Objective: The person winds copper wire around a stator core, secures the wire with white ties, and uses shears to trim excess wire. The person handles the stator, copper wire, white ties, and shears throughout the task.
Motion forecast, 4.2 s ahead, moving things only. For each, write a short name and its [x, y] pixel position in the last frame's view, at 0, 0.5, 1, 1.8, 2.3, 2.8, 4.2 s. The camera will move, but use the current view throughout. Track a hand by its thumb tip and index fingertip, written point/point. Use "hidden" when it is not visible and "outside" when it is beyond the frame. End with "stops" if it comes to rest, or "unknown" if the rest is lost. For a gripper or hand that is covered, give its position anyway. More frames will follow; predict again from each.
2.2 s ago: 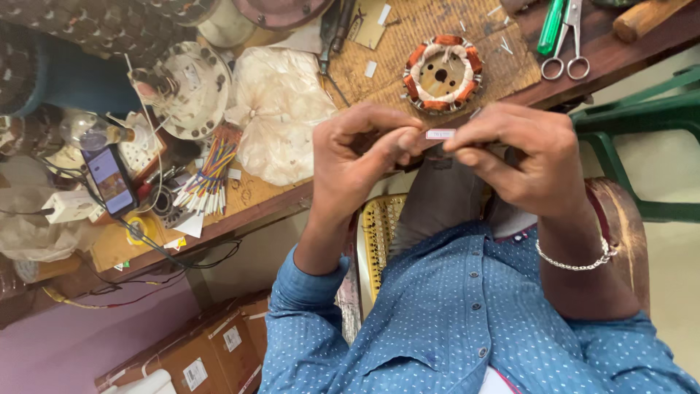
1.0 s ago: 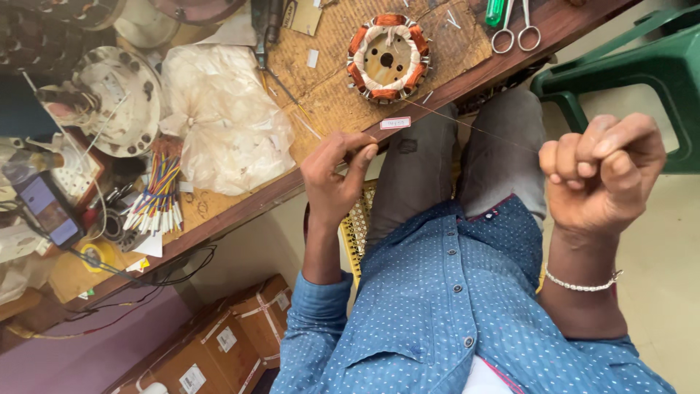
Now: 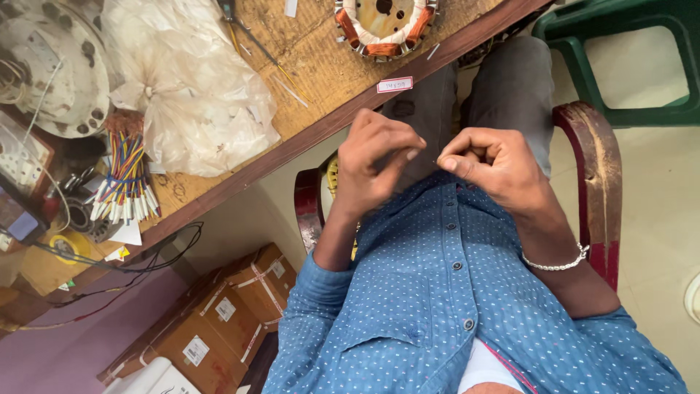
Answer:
copper-wound stator: [385, 15] [385, 15] [385, 15] [385, 15] [385, 15] [385, 15] [361, 34]
thin copper wire: [431, 158] [439, 157] [441, 154] [452, 159] [435, 171] [426, 158] [408, 40]
left hand: [421, 152]/[422, 135] [428, 159]/[424, 152] [421, 165]/[418, 135] [419, 179]/[439, 164] [420, 172]/[413, 153] [417, 154]/[381, 119] [390, 58]/[365, 26]
right hand: [444, 162]/[442, 162] [446, 163]/[447, 162] [451, 153]/[456, 154] [457, 173]/[457, 178] [447, 174]/[447, 170] [427, 162]/[434, 151] [420, 46]/[406, 20]

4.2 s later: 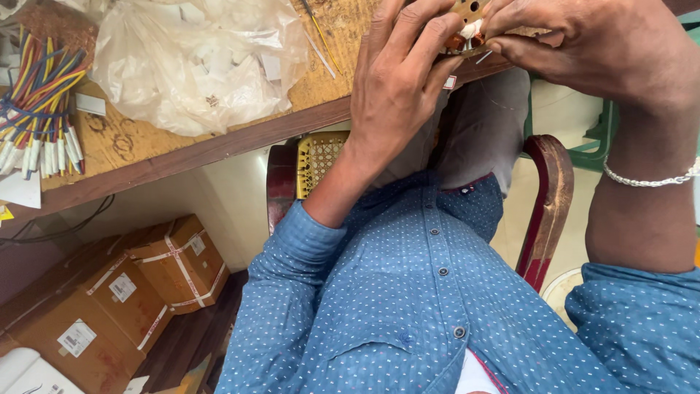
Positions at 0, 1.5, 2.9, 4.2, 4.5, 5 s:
copper-wound stator: [465, 22] [459, 18] outside outside stops
thin copper wire: [485, 44] [463, 42] [491, 34] [466, 41] [477, 40] [480, 43]
left hand: [457, 56]/[453, 13] [465, 52]/[453, 24] [469, 44]/[472, 29] [464, 56]/[464, 28] [464, 46]/[477, 14] [469, 44]/[472, 30]
right hand: [495, 54]/[493, 22] [476, 44]/[483, 19] [501, 60]/[524, 22] [493, 38]/[492, 30] [493, 37]/[494, 30] [492, 43]/[496, 36]

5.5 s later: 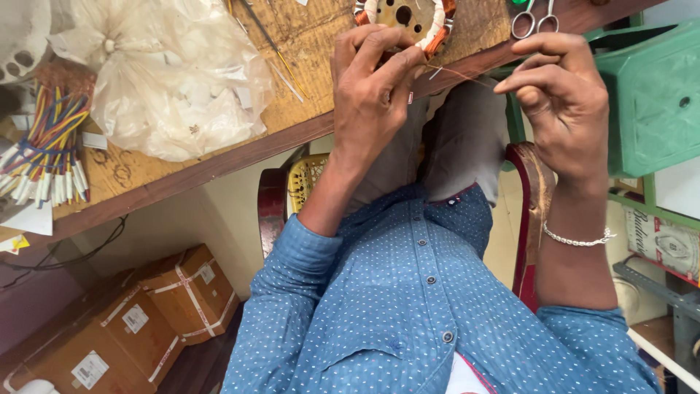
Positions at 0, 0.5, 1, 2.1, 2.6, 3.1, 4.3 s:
copper-wound stator: [404, 19] [402, 18] [402, 12] [398, 4] stops
thin copper wire: [462, 76] [455, 92] hidden [423, 113] [428, 120] [427, 114] hidden
left hand: [415, 70]/[420, 52] [416, 67]/[419, 54] [410, 67]/[417, 45] [404, 58]/[412, 37] stops
right hand: [514, 98]/[503, 84] [512, 172]/[484, 164] [492, 125]/[494, 115] [446, 208]/[413, 179] [454, 191]/[421, 166] [459, 187]/[433, 164] [537, 53]/[569, 30]

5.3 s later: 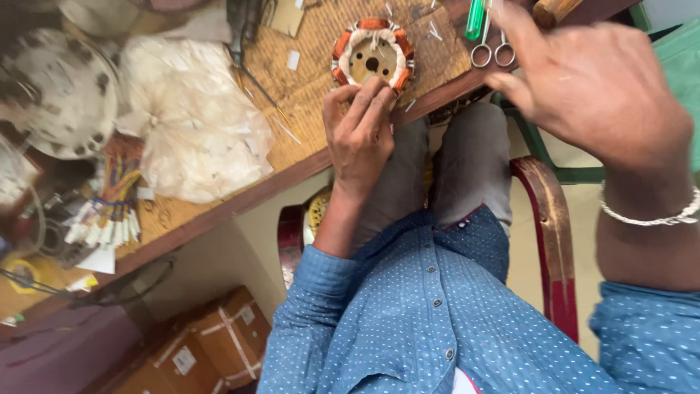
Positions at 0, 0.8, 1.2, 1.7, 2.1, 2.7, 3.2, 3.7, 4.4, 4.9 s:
copper-wound stator: [373, 60] [366, 60] [370, 61] [366, 60] [364, 67] [358, 67] [369, 61] [368, 67] stops
thin copper wire: hidden hidden [395, 97] [406, 97] [444, 111] hidden hidden hidden [417, 112] [400, 127]
left hand: [385, 103]/[387, 87] [380, 104]/[379, 90] [383, 102]/[382, 86] [383, 101]/[382, 89] [385, 104]/[384, 91] [373, 121]/[368, 97] [400, 109]/[390, 89] [410, 103]/[403, 84] [424, 130]/[418, 116] [395, 123]/[394, 94]
right hand: [504, 101]/[523, 64] [508, 104]/[511, 71] [401, 99]/[406, 88] [428, 96]/[436, 92] [514, 127]/[523, 119] [490, 162]/[491, 159] [478, 182]/[483, 178] [476, 182]/[481, 179] [440, 116]/[428, 112] [408, 143]/[402, 130]

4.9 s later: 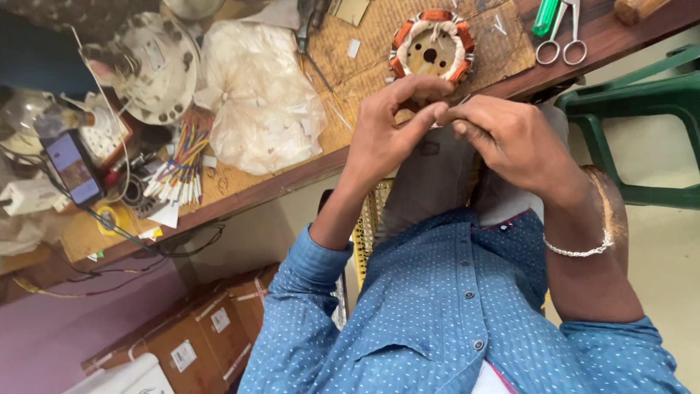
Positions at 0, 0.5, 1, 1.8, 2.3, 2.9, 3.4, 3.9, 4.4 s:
copper-wound stator: [431, 54] [431, 54] [431, 54] [436, 63] [442, 62] [443, 61] [440, 59] stops
thin copper wire: [450, 112] [452, 108] [447, 106] [440, 90] [439, 87] [438, 86] [440, 86] [449, 93] hidden
left hand: [446, 106]/[449, 77] [448, 110]/[440, 80] [438, 100]/[429, 68] [439, 99]/[417, 58] [441, 97]/[427, 75] [440, 97]/[426, 79] [436, 94]/[431, 86] [441, 98]/[436, 89] [436, 96]/[436, 88]
right hand: [456, 129]/[451, 116] [452, 112]/[460, 100] [455, 109]/[464, 108] [453, 89]/[452, 78] [451, 87]/[451, 75] [450, 87]/[450, 73] [451, 89]/[450, 79] [479, 111]/[464, 81] [442, 123]/[436, 68]

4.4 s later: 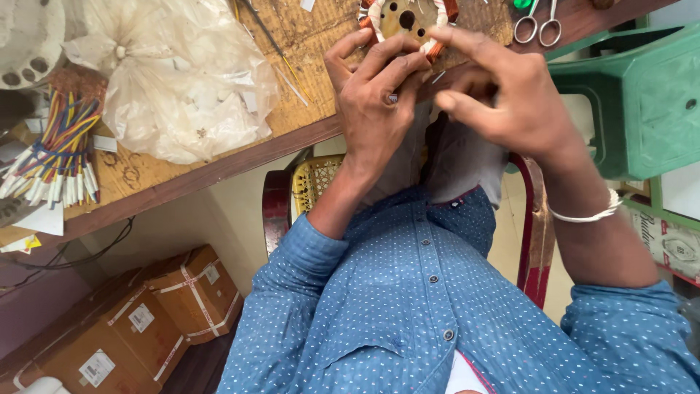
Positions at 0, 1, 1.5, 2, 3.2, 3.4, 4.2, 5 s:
copper-wound stator: [408, 23] [404, 25] [402, 11] [401, 9] [404, 5] [407, 6] [407, 5] outside
left hand: [421, 73]/[424, 63] [417, 76]/[417, 62] [414, 65]/[418, 51] [417, 61]/[418, 48] [414, 59]/[415, 48] [419, 59]/[418, 45] [423, 55]/[421, 45] [424, 55]/[419, 41]
right hand: [436, 107]/[433, 41] [441, 95]/[440, 40] [449, 83]/[460, 50] [443, 98]/[451, 81] [426, 56]/[434, 42] [437, 44]/[445, 44] [512, 8]/[513, 7] [630, 1]/[621, 17]

